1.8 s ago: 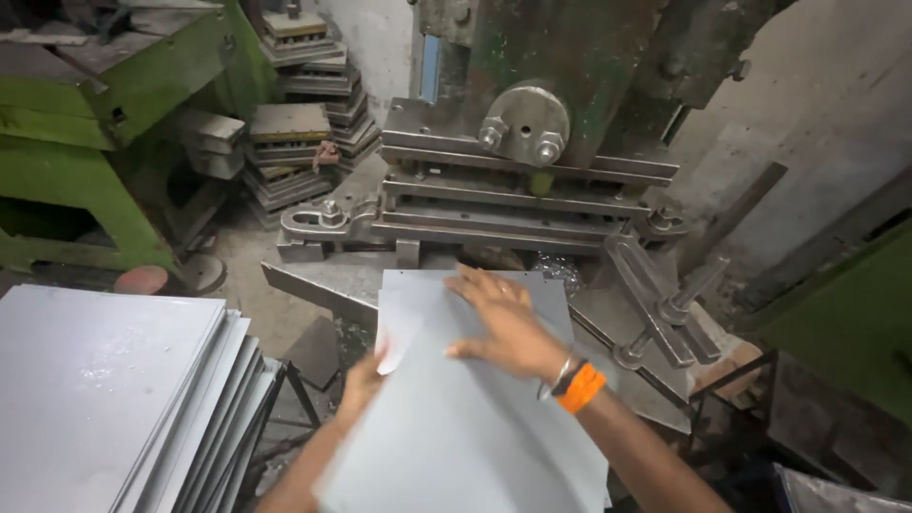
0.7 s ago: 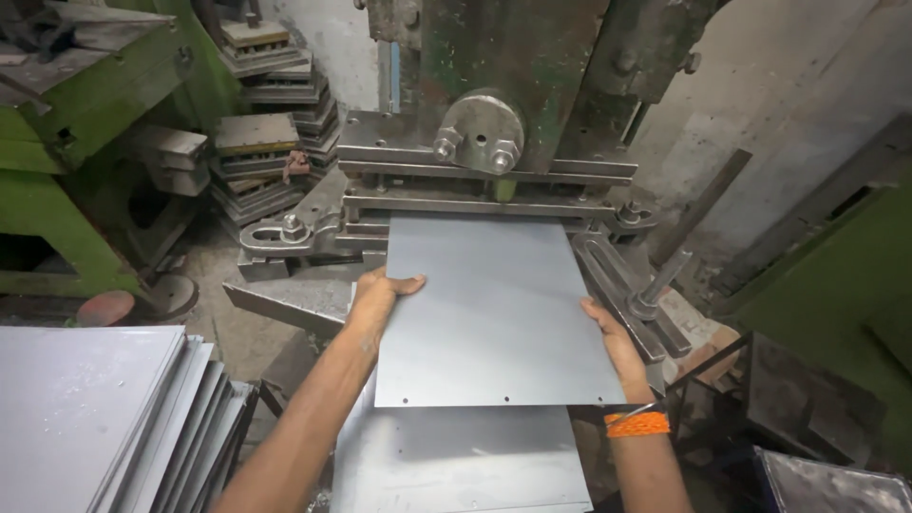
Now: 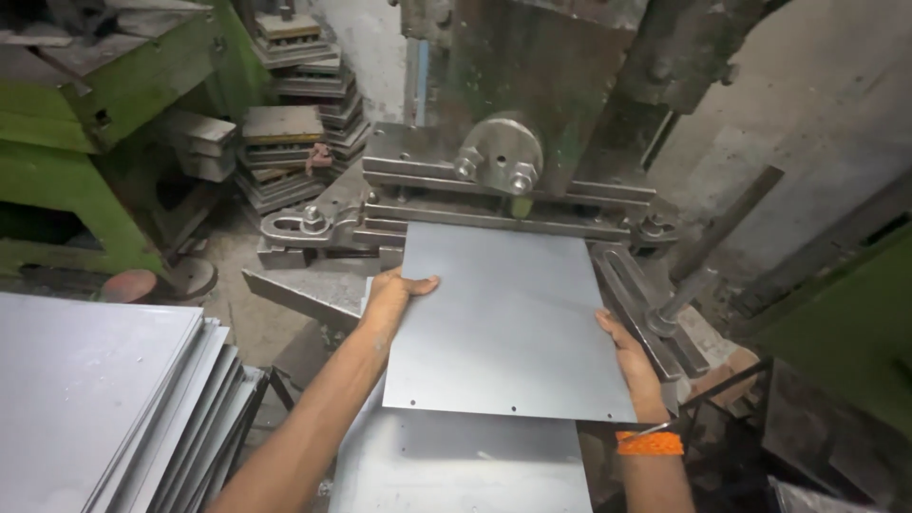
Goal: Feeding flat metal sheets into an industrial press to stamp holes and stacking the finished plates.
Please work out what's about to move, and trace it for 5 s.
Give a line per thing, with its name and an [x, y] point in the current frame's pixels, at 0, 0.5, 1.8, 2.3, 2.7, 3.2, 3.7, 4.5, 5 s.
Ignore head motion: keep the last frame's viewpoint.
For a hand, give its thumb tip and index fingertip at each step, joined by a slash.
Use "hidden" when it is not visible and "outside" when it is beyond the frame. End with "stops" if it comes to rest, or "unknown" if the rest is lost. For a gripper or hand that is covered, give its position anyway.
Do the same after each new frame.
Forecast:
grey metal sheet: [503, 316] [492, 322] [462, 453] stops
grey metal sheet: [74, 396] [74, 396] [27, 408] [472, 358] [500, 306] [501, 302] [500, 307] [439, 425] [492, 327]
left hand: [440, 290]/[428, 268] [429, 292]/[430, 277] [22, 414]/outside [390, 364]/[392, 322] [419, 294]/[409, 276] [423, 290]/[418, 276] [422, 291]/[416, 278] [361, 393]/[379, 390] [387, 348]/[409, 318]
right hand: [601, 334]/[595, 313] [599, 324]/[600, 316] [248, 420]/[247, 397] [582, 365]/[585, 357] [595, 313]/[583, 308] [598, 336]/[590, 308] [600, 335]/[589, 309] [446, 339]/[424, 296] [597, 349]/[603, 337]

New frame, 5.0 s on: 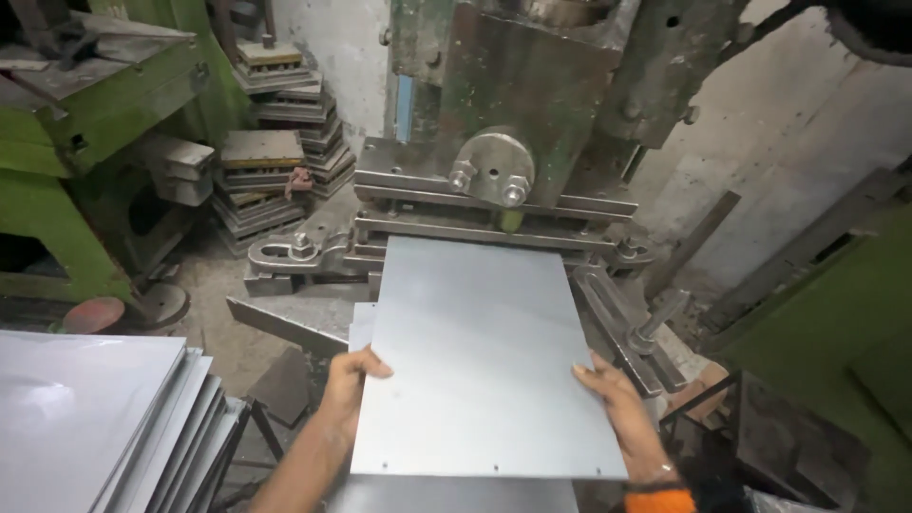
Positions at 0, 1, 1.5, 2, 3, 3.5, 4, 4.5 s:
grey metal sheet: [482, 353] [491, 338] [490, 343] [462, 415] [426, 375] stops
grey metal sheet: [71, 419] [71, 419] [71, 419] [71, 419] outside outside outside outside
left hand: [380, 377]/[400, 347] [421, 320]/[416, 320] [416, 319]/[414, 319] [405, 390]/[325, 328] [124, 450]/[35, 439] [180, 340]/[178, 309] [175, 327]/[178, 327] [144, 301]/[149, 273]
right hand: [580, 373]/[586, 361] [590, 378]/[572, 345] [584, 368]/[571, 343] [548, 426]/[581, 380] [139, 495]/[147, 481] [120, 492]/[146, 481] [120, 485]/[138, 480] [125, 485]/[150, 479]

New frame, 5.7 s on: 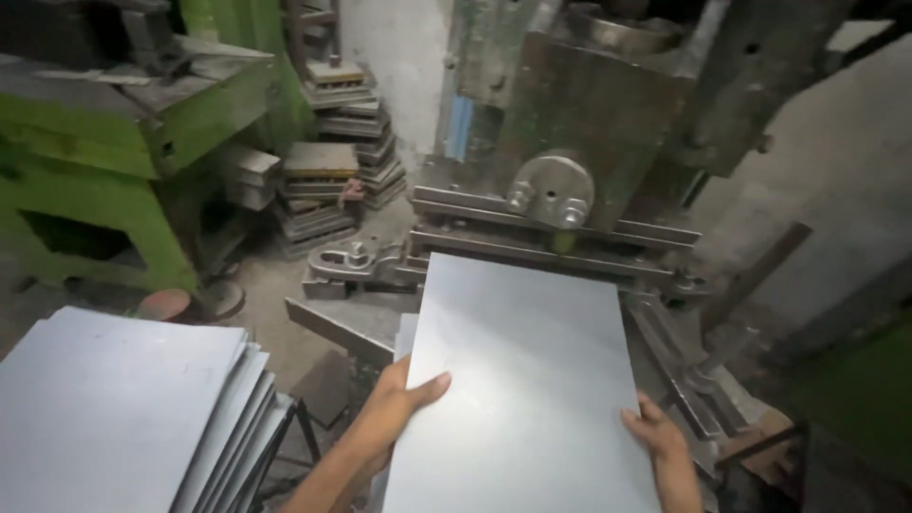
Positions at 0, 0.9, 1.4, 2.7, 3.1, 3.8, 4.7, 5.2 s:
grey metal sheet: [522, 388] [531, 353] [530, 359] [534, 372] [536, 374] [534, 355] [530, 349] [527, 357]
left hand: [446, 385]/[441, 358] [469, 329]/[460, 323] [462, 330]/[461, 325] [436, 410]/[465, 363] [469, 366]/[471, 354] [468, 330]/[466, 326] [473, 335]/[459, 319] [463, 330]/[461, 329]
right hand: [628, 419]/[621, 400] [625, 369]/[613, 361] [629, 381]/[616, 360] [633, 409]/[641, 402] [647, 421]/[627, 400] [630, 388]/[619, 362] [630, 360]/[624, 357] [624, 371]/[612, 365]

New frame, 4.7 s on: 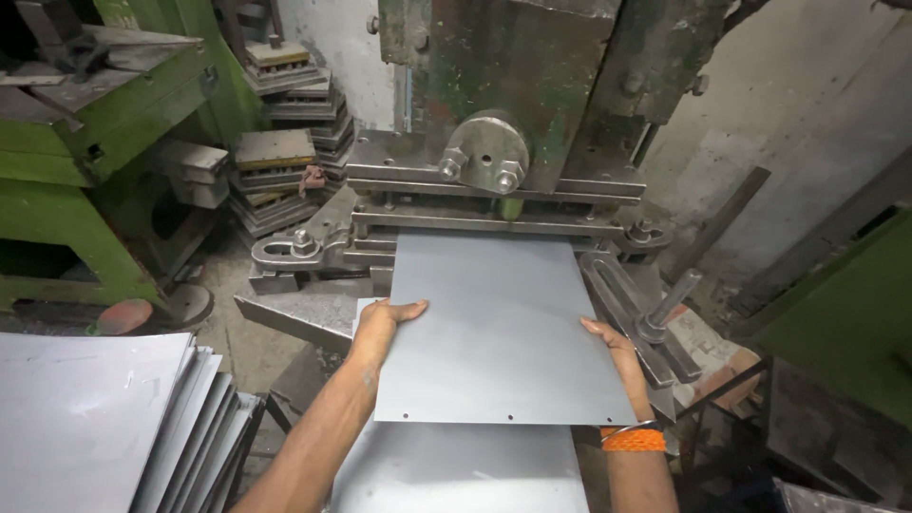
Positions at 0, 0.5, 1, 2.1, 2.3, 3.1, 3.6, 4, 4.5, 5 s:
grey metal sheet: [494, 322] [490, 330] [498, 328] [470, 369] stops
grey metal sheet: [74, 419] [74, 419] [74, 419] outside outside [10, 459] [5, 455] [3, 454] [26, 459] [226, 418]
left hand: [425, 314]/[415, 299] [412, 311]/[413, 309] [417, 311]/[412, 294] [158, 433]/[81, 413] [169, 438]/[102, 418] [196, 317]/[189, 302] [201, 316]/[202, 311] [203, 312]/[195, 312] [69, 404]/[11, 379] [150, 385]/[105, 374]
right hand: [596, 323]/[590, 321] [589, 334]/[577, 329] [589, 349]/[581, 327] [230, 469]/[243, 448] [202, 506]/[212, 473] [154, 468]/[190, 417] [159, 467]/[135, 427] [153, 483]/[131, 434] [193, 476]/[224, 433] [370, 424]/[375, 389]

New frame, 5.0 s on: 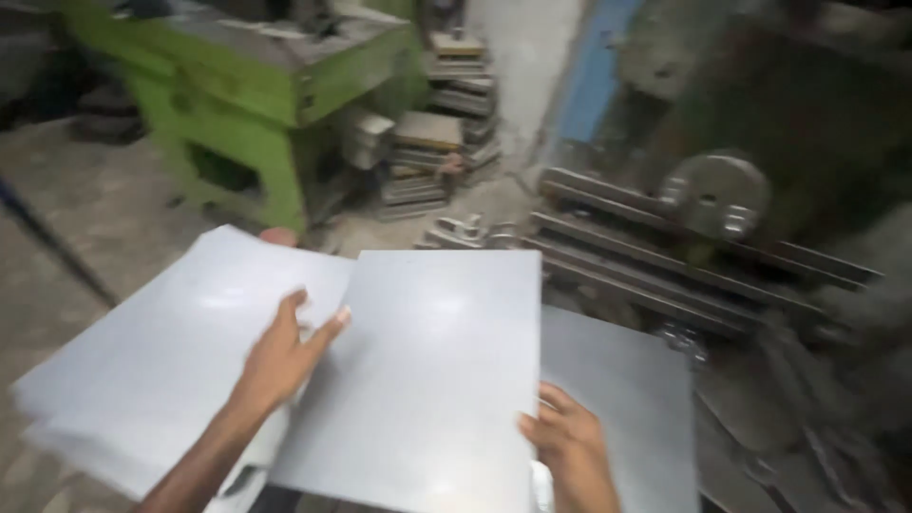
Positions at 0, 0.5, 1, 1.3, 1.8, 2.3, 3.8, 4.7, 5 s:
grey metal sheet: [425, 378] [675, 397] [668, 375] [671, 383] [674, 379] [670, 386] [689, 369] [661, 372] [655, 373]
left hand: [341, 318]/[300, 295] [594, 367]/[589, 317] [599, 332]/[574, 315] [602, 340]/[588, 324] [603, 335]/[566, 315] [594, 338]/[576, 314] [605, 325]/[603, 326] [591, 321]/[586, 318] [590, 321]/[587, 321]
right hand: [522, 428]/[524, 392] [774, 461]/[776, 446] [762, 454]/[748, 414] [760, 451]/[750, 423] [770, 426]/[750, 414] [767, 425]/[741, 415] [805, 449]/[794, 428] [766, 434]/[753, 422] [764, 436]/[743, 415]

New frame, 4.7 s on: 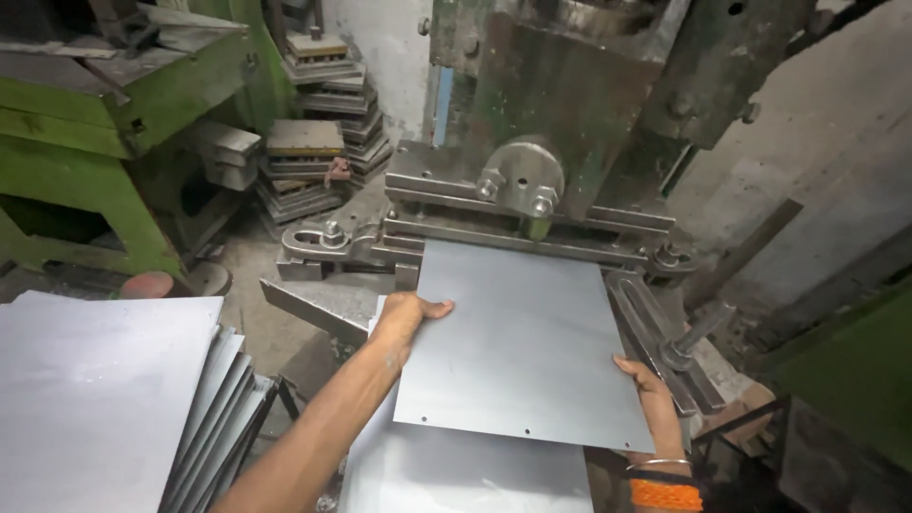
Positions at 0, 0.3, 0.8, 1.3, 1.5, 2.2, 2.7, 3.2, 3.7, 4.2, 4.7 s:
grey metal sheet: [519, 342] [519, 343] [525, 365] [482, 478] stops
grey metal sheet: [94, 399] [94, 399] outside outside [96, 393] [514, 349] [534, 350] [536, 348] [531, 352] [515, 388] [516, 437]
left hand: [443, 310]/[443, 308] [445, 310]/[445, 310] [152, 324]/[68, 311] outside [50, 270]/[30, 275] [434, 330]/[438, 307] [456, 318]/[453, 304] [457, 318]/[455, 304] [455, 319]/[452, 300] [388, 331]/[428, 330] [443, 448]/[454, 409]
right hand: [623, 372]/[614, 363] [626, 373]/[611, 358] [615, 406]/[602, 391] [440, 424]/[438, 386] [341, 442]/[350, 405] [617, 391]/[605, 370] [629, 395]/[614, 365] [627, 389]/[613, 364] [631, 376]/[615, 362] [600, 392]/[611, 365] [494, 401]/[495, 348]

